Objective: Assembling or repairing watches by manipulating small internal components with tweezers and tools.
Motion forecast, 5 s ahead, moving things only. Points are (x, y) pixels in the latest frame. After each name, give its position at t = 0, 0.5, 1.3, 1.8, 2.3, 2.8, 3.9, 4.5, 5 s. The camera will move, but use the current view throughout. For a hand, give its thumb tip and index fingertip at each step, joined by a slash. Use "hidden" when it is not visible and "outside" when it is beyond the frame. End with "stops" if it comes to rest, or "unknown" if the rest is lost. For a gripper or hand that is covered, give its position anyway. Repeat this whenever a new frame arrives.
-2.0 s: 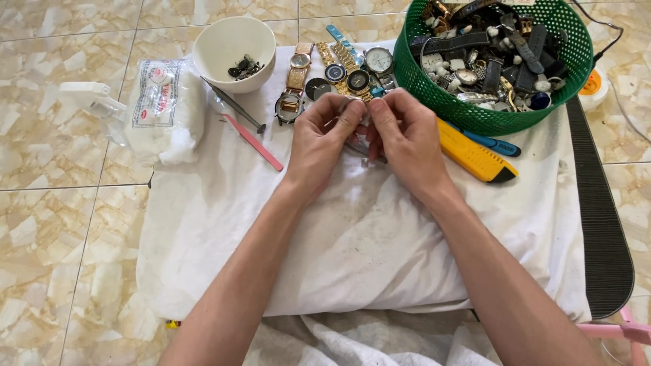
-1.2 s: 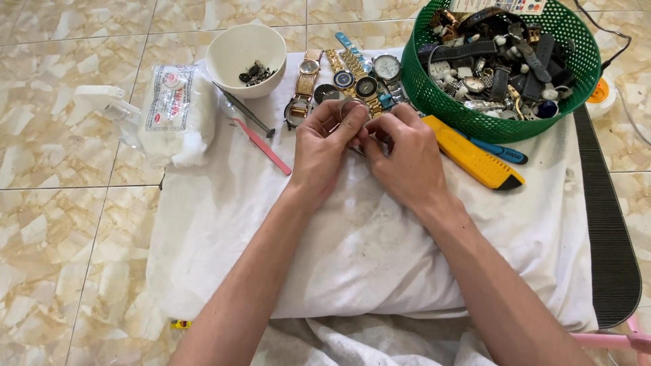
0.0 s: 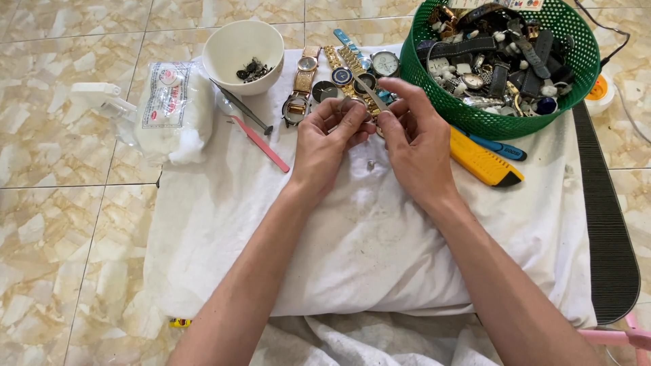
silver curved-tip tweezers: (375, 99) (391, 109) (403, 106) (410, 111) (413, 111) (410, 112) (415, 108) (411, 110) (408, 111)
right hand: (388, 114)/(382, 84) (372, 132)/(381, 82) (385, 115)/(384, 112) (388, 105)/(396, 100) (392, 101)/(392, 97) (388, 104)/(385, 98) (395, 99)/(389, 96) (389, 102)/(386, 99) (385, 106)/(381, 101)

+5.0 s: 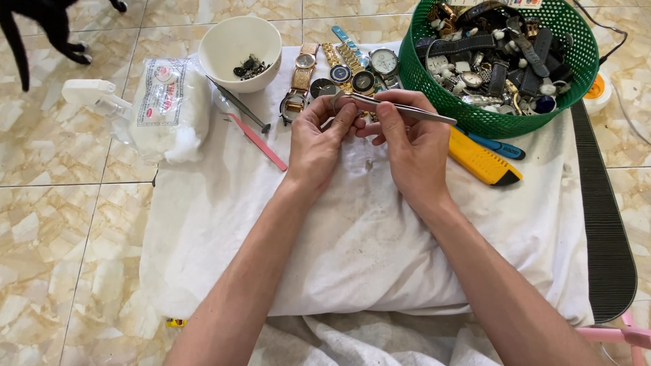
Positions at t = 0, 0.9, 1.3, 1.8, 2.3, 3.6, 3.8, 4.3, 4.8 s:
silver curved-tip tweezers: (405, 109) (411, 105) (422, 108) (423, 113) (419, 108) (405, 117) (405, 116) (408, 116) (413, 111)
left hand: (355, 101)/(351, 104) (355, 99)/(352, 99) (368, 112)/(358, 103) (348, 97)/(348, 96) (356, 100)/(354, 101) stops
right hand: (382, 104)/(377, 99) (390, 98)/(388, 88) (388, 97)/(395, 90) (412, 91)/(392, 107) (391, 96)/(391, 97) (379, 100)/(388, 110) (378, 101)/(388, 109) (382, 99)/(391, 109) (388, 94)/(398, 102)

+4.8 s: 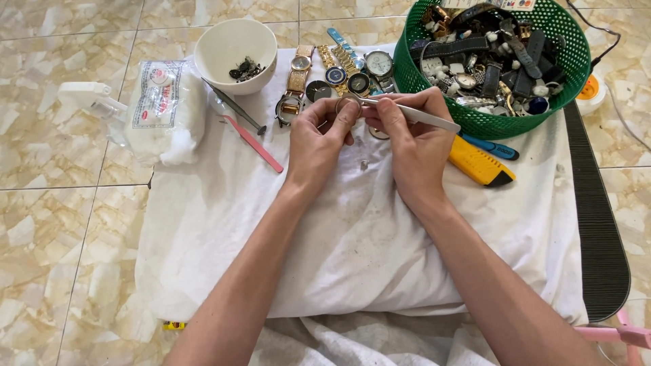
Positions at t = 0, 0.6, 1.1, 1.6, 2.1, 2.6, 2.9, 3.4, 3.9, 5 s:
silver curved-tip tweezers: (409, 113) (406, 115) (413, 118) (417, 119) (412, 122) (412, 122) (421, 115) (421, 112) (404, 109) (408, 96)
left hand: (357, 104)/(356, 109) (358, 111)/(349, 80) (368, 124)/(347, 81) (370, 125)/(345, 85) (371, 126)/(344, 88) (370, 126)/(344, 91) (367, 113)/(343, 83) (371, 122)/(355, 82) (338, 102)/(342, 79) (344, 100)/(349, 79)
right hand: (384, 96)/(394, 104) (376, 103)/(388, 106) (385, 103)/(395, 109) (394, 100)/(398, 110) (383, 105)/(392, 110) (381, 106)/(393, 107) (400, 97)/(411, 100) (402, 96)/(408, 100) (417, 94)/(398, 73) (401, 100)/(405, 74)

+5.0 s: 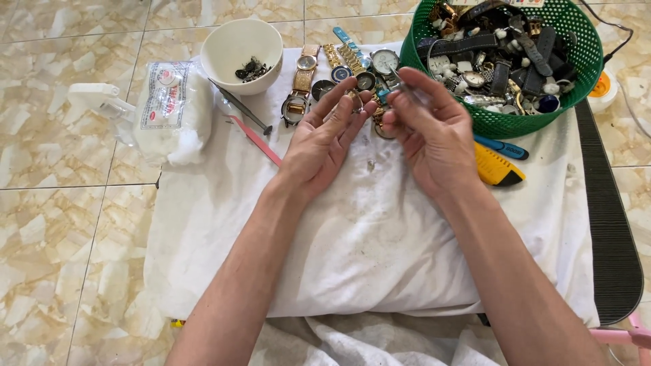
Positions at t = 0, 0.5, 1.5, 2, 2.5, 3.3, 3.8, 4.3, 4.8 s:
silver curved-tip tweezers: (411, 95) (416, 89) (457, 63) (445, 67) (462, 58) (460, 58) (466, 54) (460, 50) (461, 55)
left hand: (346, 99)/(351, 78) (356, 116)/(362, 89) (353, 111)/(357, 87) (353, 110)/(359, 87) stops
right hand: (403, 98)/(408, 72) (429, 81)/(412, 78) (432, 66)/(431, 65) (423, 71)/(421, 68) (435, 61)/(430, 60) (429, 63)/(428, 62) (438, 60)/(437, 56) (429, 57)/(428, 55) (432, 62)/(431, 59)

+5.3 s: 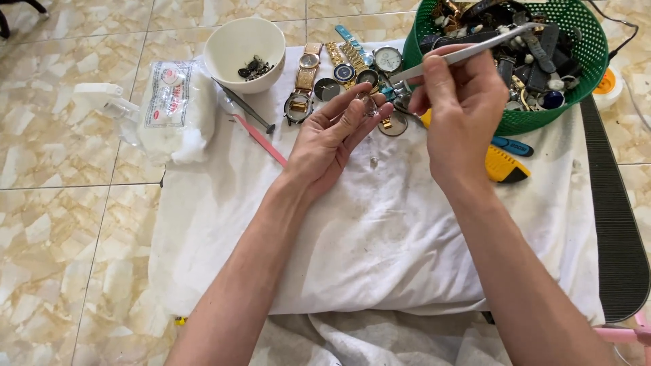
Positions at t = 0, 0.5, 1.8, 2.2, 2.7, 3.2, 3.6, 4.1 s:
silver curved-tip tweezers: (461, 54) (466, 61) (449, 65) (434, 68) (454, 56) (448, 63) (459, 51) (465, 58)
right hand: (428, 60)/(429, 58) (437, 60)/(434, 62) (422, 66)/(421, 66) (407, 74)/(405, 74) (424, 60)/(424, 56) (421, 65)/(421, 65) (432, 55)/(430, 53) (435, 59)/(435, 57)

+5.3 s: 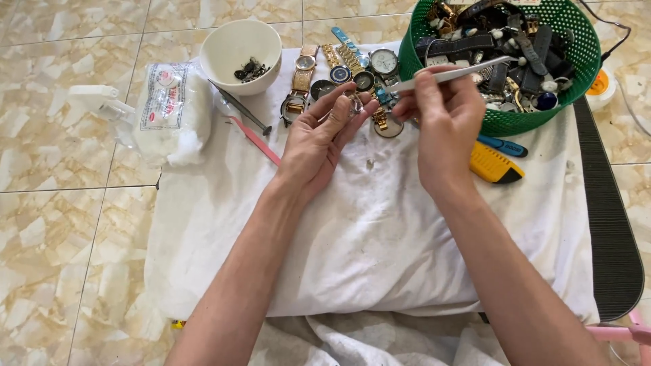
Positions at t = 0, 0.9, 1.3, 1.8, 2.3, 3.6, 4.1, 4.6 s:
round metal watch case with glass: (353, 104) (370, 103) (440, 61) (473, 55) (496, 47) (508, 54) (484, 52) (477, 68)
silver curved-tip tweezers: (448, 75) (369, 135) (369, 135) (369, 135) (369, 135) (369, 135) hidden hidden
left hand: (342, 98)/(349, 83) (366, 93)/(368, 87) (431, 49)/(435, 48) (472, 37)/(469, 39) (492, 25)/(487, 51) (508, 77)/(506, 37) (483, 77)/(480, 38) (477, 92)/(470, 62)
right hand: (427, 73)/(424, 74) (375, 111)/(376, 103) (449, 72)/(447, 64) (474, 64)/(478, 53) (509, 56)/(505, 49) (539, 56)/(529, 54) (430, 155)/(429, 148) (379, 168)/(378, 157)

